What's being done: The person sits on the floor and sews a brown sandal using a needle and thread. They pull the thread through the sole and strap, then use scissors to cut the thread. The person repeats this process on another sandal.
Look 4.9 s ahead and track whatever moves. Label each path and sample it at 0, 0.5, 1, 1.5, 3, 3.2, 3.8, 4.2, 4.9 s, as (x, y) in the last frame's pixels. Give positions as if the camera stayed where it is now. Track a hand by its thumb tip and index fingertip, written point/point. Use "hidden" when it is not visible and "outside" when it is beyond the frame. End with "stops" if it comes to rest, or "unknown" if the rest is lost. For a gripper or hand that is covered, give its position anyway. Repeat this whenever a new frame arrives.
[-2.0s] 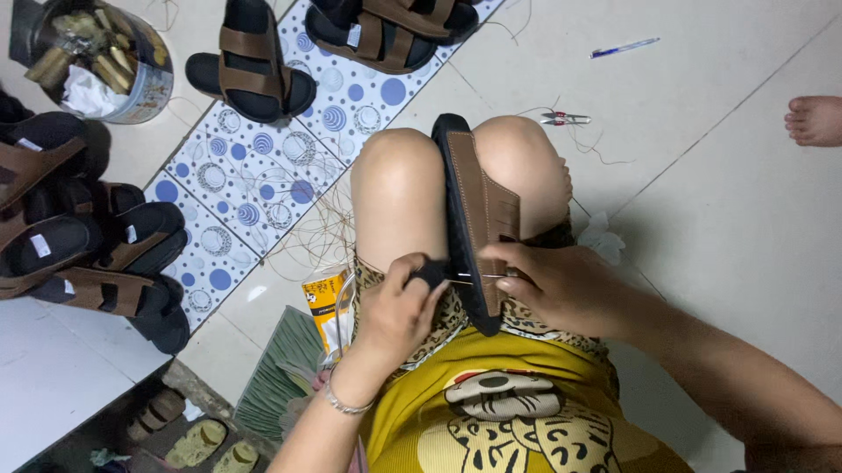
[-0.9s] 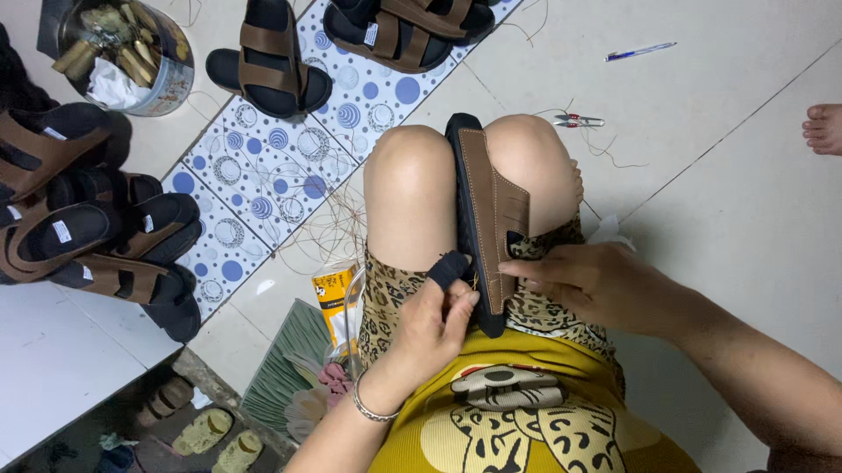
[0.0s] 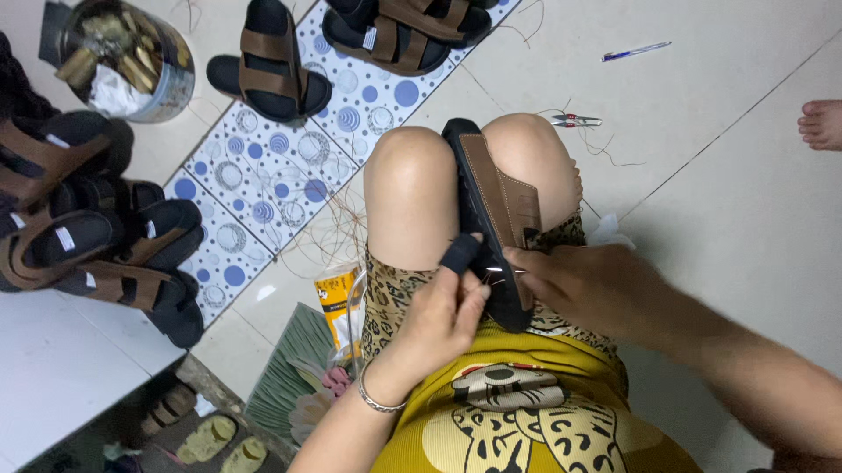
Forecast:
brown sandal with black sole: (493, 218) (493, 210) (485, 213) (482, 215) (482, 215) (481, 214) (473, 230) (487, 237) (491, 235)
sewing awl needle with handle: (518, 272) (561, 255) (547, 255) hidden (673, 213) (583, 254) (512, 286) (580, 276) (526, 295)
brown sewing thread: (488, 279) (519, 263) (525, 257) (454, 265) (440, 262) (393, 255) hidden hidden hidden
left hand: (485, 291)/(480, 246) (517, 320)/(510, 328) (498, 312)/(499, 315) (421, 269)/(413, 232) (321, 211)/(294, 214) (524, 284)/(462, 256) (490, 309)/(472, 302) (510, 318)/(468, 300) (497, 325)/(468, 309)
right hand: (532, 276)/(505, 248) (530, 262)/(527, 271) (523, 270)/(520, 279) (554, 223)/(555, 229) (642, 194)/(648, 178) (554, 249)/(542, 220) (497, 285)/(487, 250) (558, 275)/(554, 229) (531, 318)/(497, 292)

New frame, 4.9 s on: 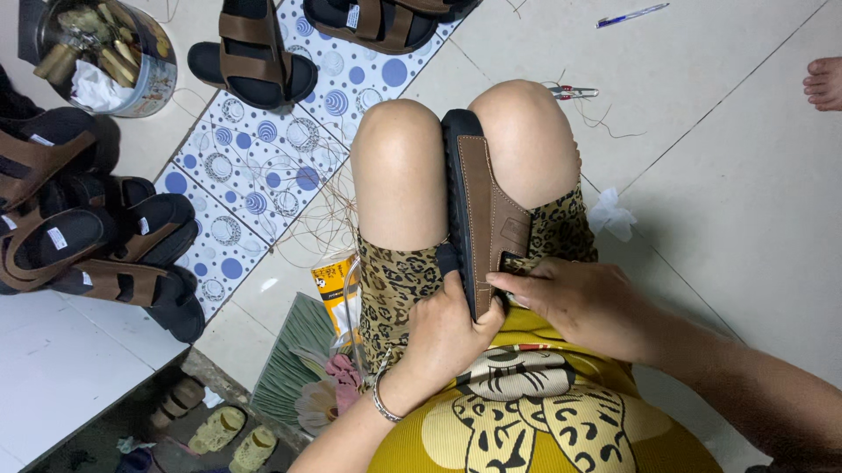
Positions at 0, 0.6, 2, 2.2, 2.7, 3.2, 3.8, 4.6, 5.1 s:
sewing awl needle with handle: (520, 272) (512, 280) (594, 290) (560, 276) (534, 297) (801, 223) (563, 299) (523, 265) (526, 265)
brown sewing thread: hidden hidden (483, 280) (480, 277) (462, 276) (453, 306) (436, 253) (457, 274) (457, 274)
left hand: (492, 304)/(463, 290) (497, 294)/(462, 287) (444, 275)/(424, 264) (501, 311)/(498, 325) (479, 364)/(464, 362) (435, 340)/(413, 361) (306, 161)/(326, 147) (471, 305)/(444, 220) (478, 303)/(452, 224)
right hand: (526, 295)/(489, 271) (540, 315)/(493, 280) (583, 309)/(554, 269) (524, 286)/(525, 290) (496, 311)/(477, 305) (806, 151)/(801, 153) (540, 297)/(529, 312) (537, 290)/(499, 267) (545, 293)/(498, 269)

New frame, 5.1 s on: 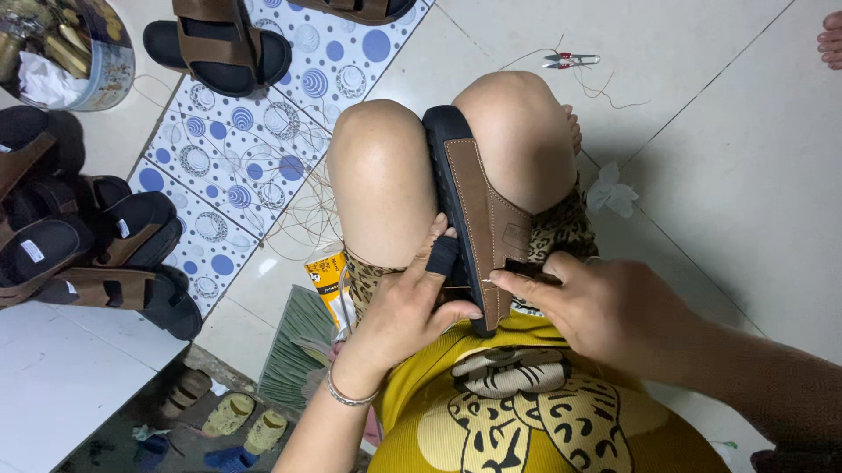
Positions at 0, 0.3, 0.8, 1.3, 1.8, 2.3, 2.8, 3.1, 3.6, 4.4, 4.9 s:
sewing awl needle with handle: (529, 273) (489, 275) (502, 281) (584, 287) (553, 265) (502, 303) (550, 311) (582, 317) (593, 235) (532, 262) (495, 268)
brown sewing thread: (458, 286) (457, 288) (456, 289) (461, 283) (487, 274) (445, 280) (491, 283) (493, 293) (442, 268) (449, 282) (446, 282)
left hand: (480, 314)/(449, 232) (478, 306)/(453, 223) (449, 305)/(449, 307) (416, 288)/(415, 271) (500, 298)/(501, 307) (399, 333)/(406, 331) (422, 334)/(451, 336) (343, 218)/(358, 210) (285, 198)/(310, 202) (472, 317)/(446, 228) (476, 308)/(443, 227)
right hand: (549, 301)/(500, 278) (497, 286)/(481, 259) (495, 290)/(480, 257) (569, 311)/(540, 270) (515, 275)/(509, 276) (482, 297)/(480, 296) (689, 209)/(662, 178) (539, 315)/(538, 329) (560, 234)/(547, 242) (539, 286)/(497, 263) (503, 280)/(494, 265)

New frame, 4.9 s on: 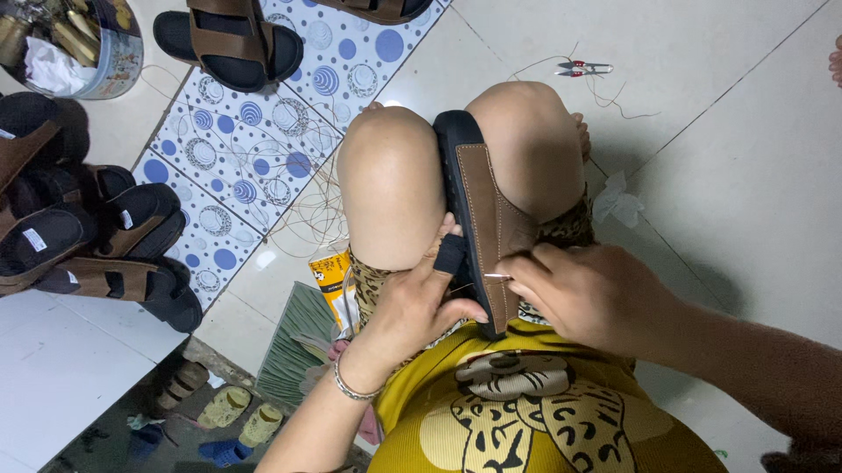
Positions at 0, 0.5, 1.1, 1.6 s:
sewing awl needle with handle: (507, 276) (510, 273) (625, 269) (578, 267)
brown sewing thread: (458, 289) (456, 290) (478, 279) (493, 282)
left hand: (486, 314)/(455, 233) (432, 323)/(445, 309) (422, 285)/(409, 281) (525, 393)/(518, 390)
right hand: (514, 288)/(505, 272) (509, 281)/(487, 250) (608, 287)/(574, 249) (537, 284)/(545, 271)

